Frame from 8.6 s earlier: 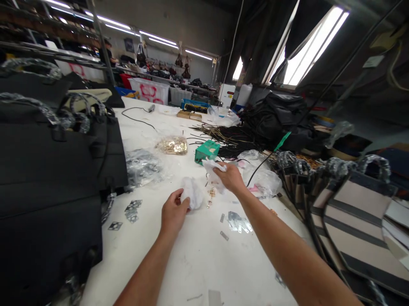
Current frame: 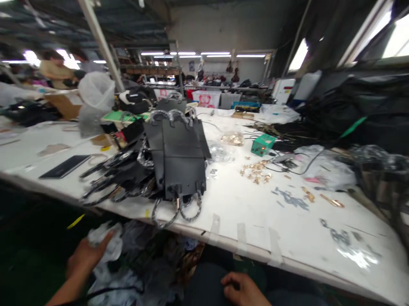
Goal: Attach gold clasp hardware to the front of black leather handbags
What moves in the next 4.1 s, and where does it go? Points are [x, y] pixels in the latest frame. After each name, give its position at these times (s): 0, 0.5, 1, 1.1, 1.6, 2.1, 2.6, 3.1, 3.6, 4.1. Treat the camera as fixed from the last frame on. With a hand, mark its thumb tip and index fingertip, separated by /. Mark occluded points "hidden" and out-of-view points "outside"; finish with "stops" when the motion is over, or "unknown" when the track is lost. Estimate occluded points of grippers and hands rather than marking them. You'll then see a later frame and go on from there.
bunch of flat gold plates: [320, 197] [320, 197] [320, 197] [312, 192] [309, 188] [315, 196] [305, 190] [314, 196] stops
right hand: [226, 293]/[221, 288] [255, 272]/[256, 272] [326, 200]/[331, 197] [322, 195]/[329, 192] [312, 188]/[310, 186] [292, 173]/[288, 170] [314, 183]/[312, 186] [326, 172]/[343, 171] [317, 170]/[327, 165] [326, 181]/[325, 182]

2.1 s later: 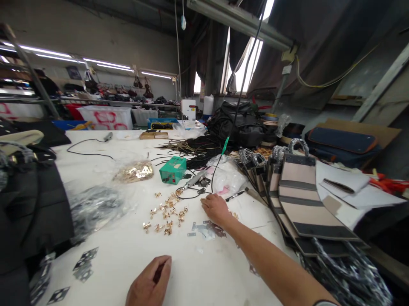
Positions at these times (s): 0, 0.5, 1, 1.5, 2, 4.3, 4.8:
black leather handbag: [14, 247] [14, 247] [14, 247] [14, 247] [14, 247] hidden outside
black pen: [237, 195] [237, 195] [235, 195] [233, 196] [231, 197] [240, 202] [240, 202]
right hand: [204, 204]/[201, 201] [223, 207]/[222, 210] [228, 188]/[238, 180] [223, 187]/[229, 178] [232, 194]/[232, 195] unknown

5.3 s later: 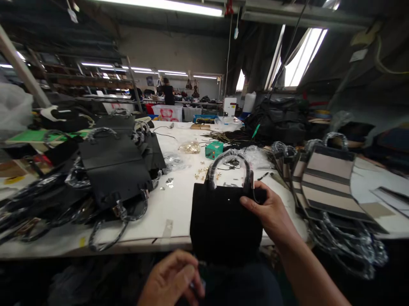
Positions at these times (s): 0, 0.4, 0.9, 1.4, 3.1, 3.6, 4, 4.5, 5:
black leather handbag: [226, 223] [211, 241] [209, 225] [214, 227] [203, 225] [205, 226] [205, 227] [210, 232] [205, 231]
small gold clasp: hidden hidden hidden [215, 177] [202, 209] [202, 210] [202, 210] [204, 210] [203, 204]
left hand: [190, 252]/[191, 247] [201, 226]/[204, 219] [202, 203]/[204, 205] [198, 204]/[191, 194] [201, 211]/[202, 207] [201, 213]/[203, 210] [200, 211]/[203, 207] [202, 213]/[205, 209] [202, 207]/[204, 203]
right hand: [241, 200]/[244, 191] [221, 216]/[223, 206] [237, 191]/[237, 190] [215, 178]/[215, 177] unknown

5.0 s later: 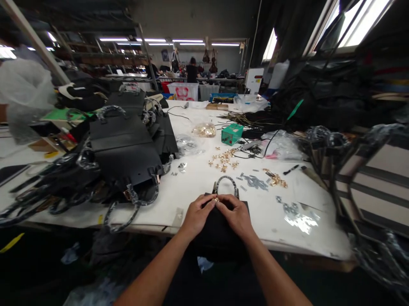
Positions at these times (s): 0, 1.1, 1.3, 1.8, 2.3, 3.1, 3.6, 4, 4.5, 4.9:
black leather handbag: [217, 225] [219, 227] [220, 225] [221, 222] [228, 231] [225, 220] stops
small gold clasp: [217, 199] [217, 198] [230, 198] [237, 203] [240, 210] [235, 199] [232, 198] [229, 197] stops
left hand: [215, 202]/[218, 196] [215, 202]/[214, 192] [215, 203]/[208, 187] [220, 202]/[223, 196] [220, 207]/[223, 208] [218, 198]/[225, 201] stops
right hand: [220, 203]/[217, 201] [221, 202]/[221, 200] [233, 200]/[232, 197] [242, 208]/[242, 204] [239, 210]/[239, 205] [239, 202]/[235, 197] [236, 199]/[231, 196] [234, 201]/[228, 198] stops

